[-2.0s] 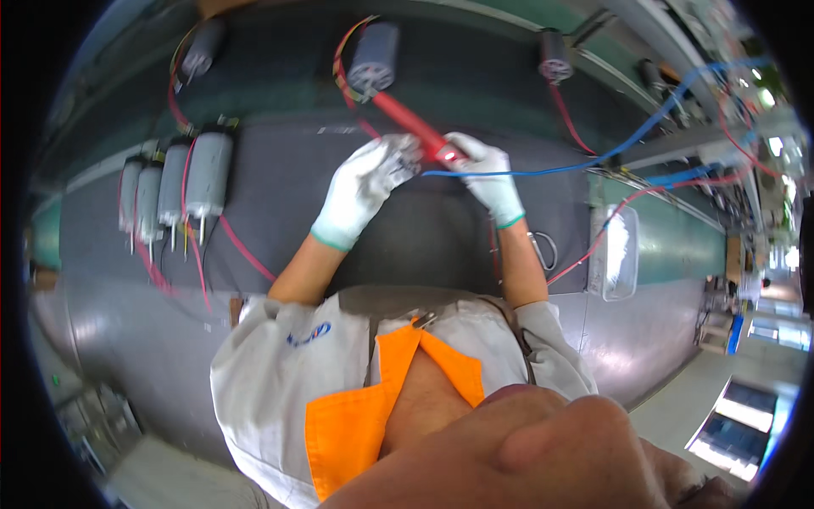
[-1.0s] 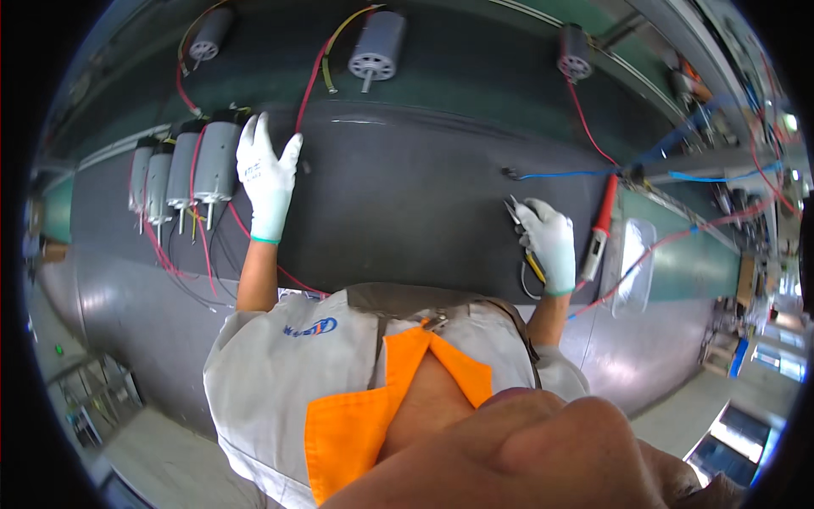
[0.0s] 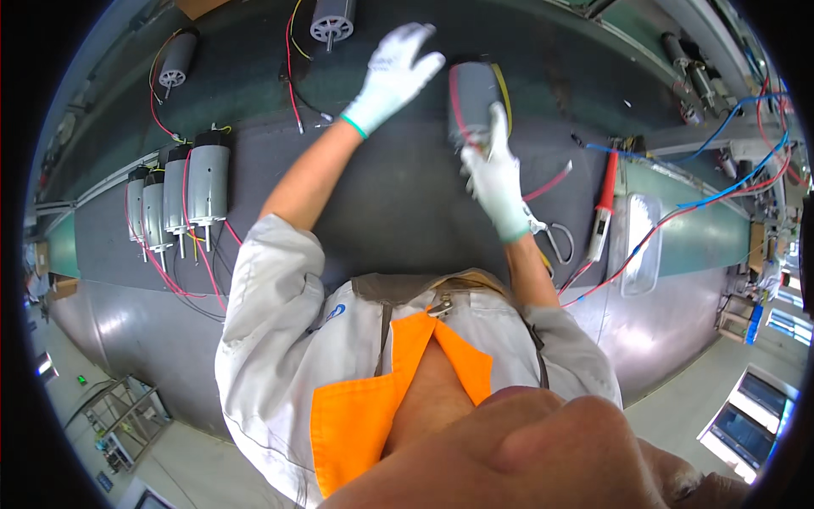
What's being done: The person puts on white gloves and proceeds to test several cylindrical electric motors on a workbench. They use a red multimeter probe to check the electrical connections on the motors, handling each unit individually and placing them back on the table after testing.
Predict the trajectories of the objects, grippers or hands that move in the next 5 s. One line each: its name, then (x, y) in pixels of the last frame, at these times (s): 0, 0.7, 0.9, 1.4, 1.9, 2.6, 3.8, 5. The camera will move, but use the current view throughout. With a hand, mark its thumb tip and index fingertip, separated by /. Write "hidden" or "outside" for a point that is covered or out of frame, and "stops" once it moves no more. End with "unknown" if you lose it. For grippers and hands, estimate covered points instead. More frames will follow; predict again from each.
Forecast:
grey cylindrical motor with wires: (474, 102) (403, 224) (400, 218) (392, 216) (400, 238) (394, 260) (412, 259) (414, 257)
white cable tie: hidden hidden hidden hidden (651, 216) (409, 221) (447, 206) (456, 217)
left hand: (432, 62)/(423, 32) (362, 165)/(366, 168) (381, 152)/(376, 187) (387, 163)/(371, 168) (404, 190)/(381, 192) (400, 200)/(365, 233) (442, 195)/(448, 187) (435, 223)/(426, 220)
right hand: (470, 151)/(493, 111) (417, 199)/(400, 170) (311, 300)/(304, 284) (651, 226)/(650, 222) (650, 207)/(655, 207) (447, 226)/(433, 213) (451, 193)/(440, 175) (483, 194)/(467, 203)

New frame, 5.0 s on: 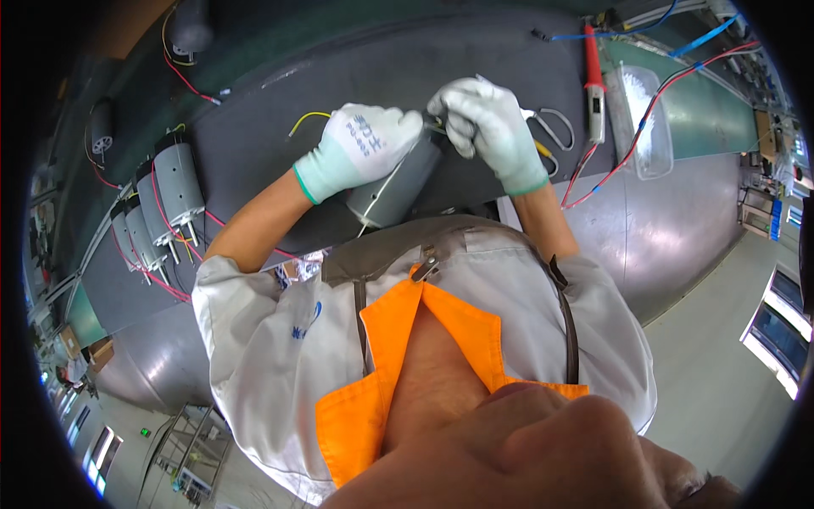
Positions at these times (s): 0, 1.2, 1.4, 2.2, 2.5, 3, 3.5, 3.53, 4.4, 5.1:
blue test lead with black clip: (604, 34) (604, 34) (604, 34) (604, 34) (604, 34) (603, 35) (580, 110) (576, 110) (569, 116) (551, 116)
scissors with yellow handle grip: (532, 125) (509, 148) (473, 147) (526, 137) stops
grey cylindrical motor with wires: (397, 178) (398, 176) (398, 176) (403, 163) outside (286, 0) stops
white cable tie: (430, 123) (444, 78) (445, 75) hidden hidden hidden hidden hidden hidden hidden
left hand: (411, 137)/(400, 136) (445, 46)/(456, 61) (441, 37)/(455, 53) (388, 173)/(368, 120) (315, 1)/outside (370, 99)/(399, 93) (347, 67)/(374, 59) (351, 66)/(376, 58) (358, 63)/(383, 61) (356, 71)/(378, 72)
right hand: (451, 89)/(437, 104) (502, 180)/(505, 136) (468, 180)/(481, 125) (428, 138)/(425, 166) (409, 11)/outside (573, 36)/(561, 30) (434, 97)/(419, 52) (430, 97)/(416, 50) (407, 104)/(395, 46) (396, 109)/(382, 54)

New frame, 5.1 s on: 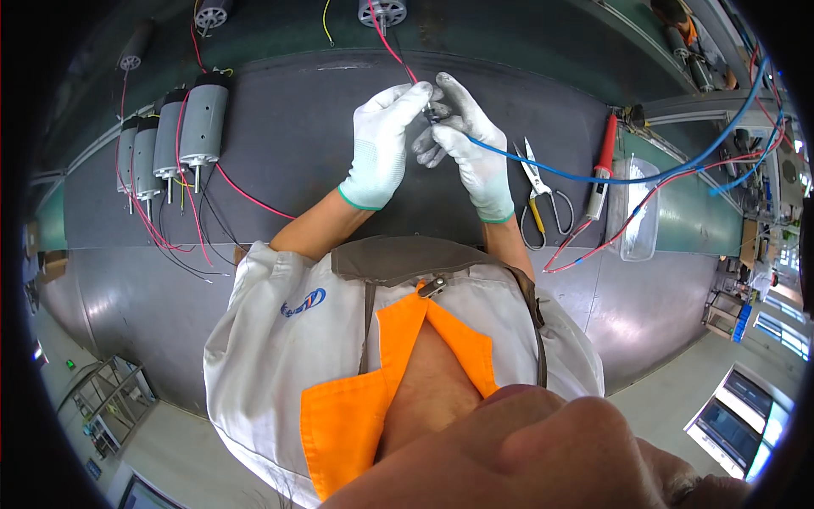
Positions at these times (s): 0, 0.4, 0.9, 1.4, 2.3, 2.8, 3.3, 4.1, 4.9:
red test probe: (603, 167) (603, 167) (547, 106) (443, 67) (604, 160) stops
blue test lead with black clip: (572, 177) (564, 148) (555, 129) (567, 108) (638, 116) stops
grey cylindrical motor with wires: (203, 120) (203, 120) (203, 120) (203, 120) (200, 112) (239, 163) (413, 149) (427, 146) (428, 134)
left hand: (422, 88)/(437, 96) (402, 85)/(421, 86) (378, 77)/(402, 74) (372, 78)/(397, 75) (244, 92)/(207, 71) (247, 145)/(229, 128) (427, 173)/(407, 93) (458, 126)/(464, 92) (449, 134)/(423, 108)
right hand: (441, 134)/(444, 82) (455, 136)/(461, 89) (556, 137)/(566, 121) (476, 88)/(478, 75) (500, 129)/(504, 113) (389, 149)/(384, 131) (446, 160)/(443, 137) (476, 114)/(474, 77) (336, 180)/(342, 158)

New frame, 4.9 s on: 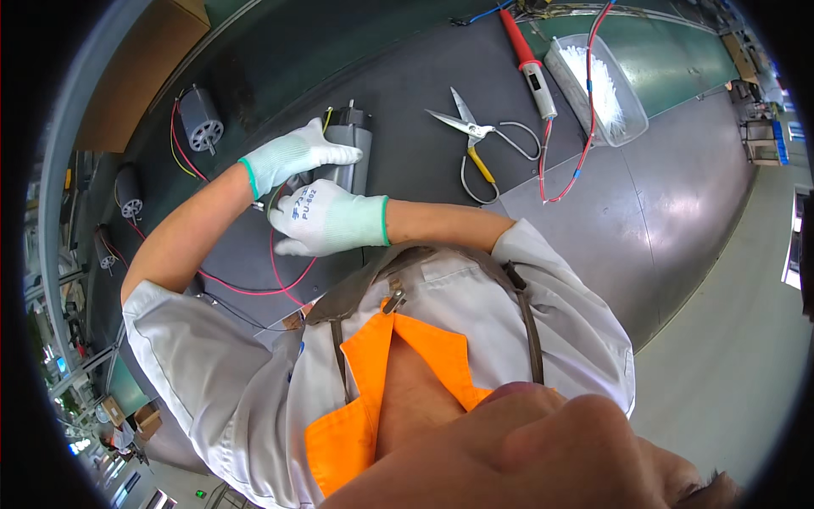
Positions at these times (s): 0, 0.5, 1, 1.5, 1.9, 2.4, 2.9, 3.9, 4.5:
grey cylindrical motor with wires: (343, 159) (349, 164) (348, 166) (345, 173) (344, 175) (354, 174) (362, 175) (378, 174) (379, 175)
white cable tie: hidden (545, 37) (537, 38) (339, 150) (331, 152) (343, 100) (366, 113) (379, 95) (383, 126)
left hand: (360, 147)/(337, 137) (375, 157)/(321, 112) (335, 160)/(328, 121) (330, 142)/(322, 161) (321, 117)/(317, 163) (338, 109)/(343, 110) (349, 110)/(355, 108) (361, 130)/(361, 122) (373, 142)/(372, 131)
right hand: (296, 244)/(292, 224) (552, 49)/(568, 44) (538, 58)/(537, 46) (357, 153)/(338, 141) (361, 163)/(332, 152) (365, 97)/(351, 85) (361, 99)/(352, 82) (424, 50)/(416, 53) (385, 109)/(372, 105)

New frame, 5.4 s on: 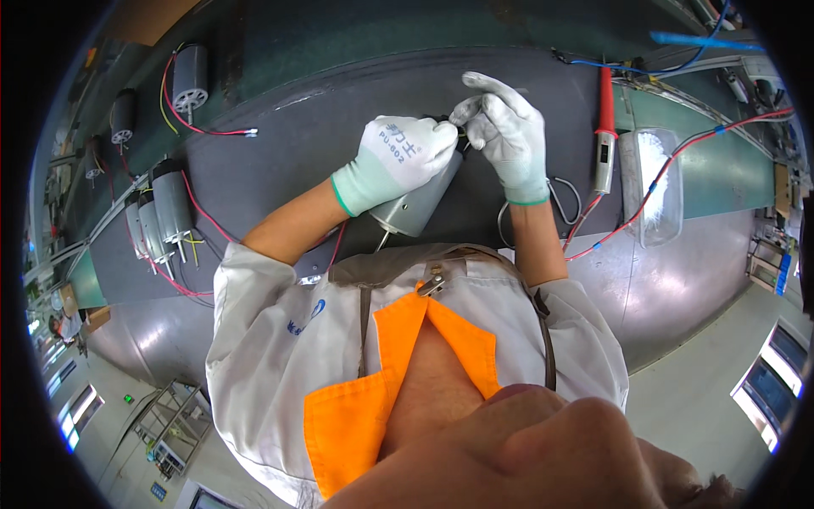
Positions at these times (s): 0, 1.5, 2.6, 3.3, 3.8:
blue test lead with black clip: (623, 69) (623, 69) (623, 69) (584, 67) (585, 157)
scissors with yellow handle grip: (541, 185) (513, 180) (546, 175) stops
grey cylindrical motor with wires: (420, 185) (423, 177) (408, 39) outside outside
white cable tie: (460, 131) (486, 107) hidden hidden hidden
left hand: (444, 144)/(437, 141) (497, 94)/(517, 101) (407, 48)/(372, 27) (368, 105)/(400, 103) (387, 83)/(418, 75)
right hand: (486, 102)/(463, 92) (495, 200)/(511, 155) (437, 49)/(436, 43) (511, 86)/(504, 86) (442, 125)/(442, 78)

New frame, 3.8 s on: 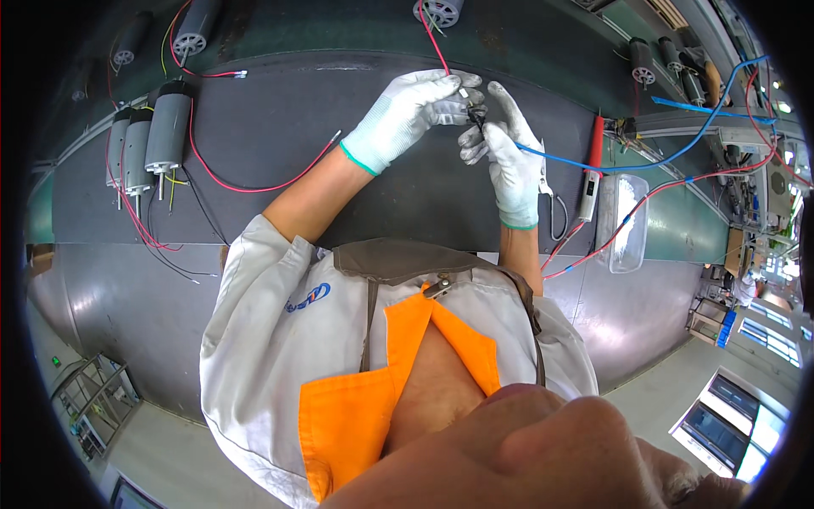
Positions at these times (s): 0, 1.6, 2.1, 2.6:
red test probe: (593, 169) (450, 66) (606, 188) (606, 188)
blue test lead with black clip: (608, 169) (580, 118) (567, 99) (623, 118)
left hand: (450, 78)/(473, 81) (387, 73)/(415, 67) (395, 71)/(415, 76) (348, 93)/(332, 79)
right hand: (491, 125)/(490, 91) (485, 95)/(489, 82) (521, 154)/(543, 120) (501, 187)/(489, 173)

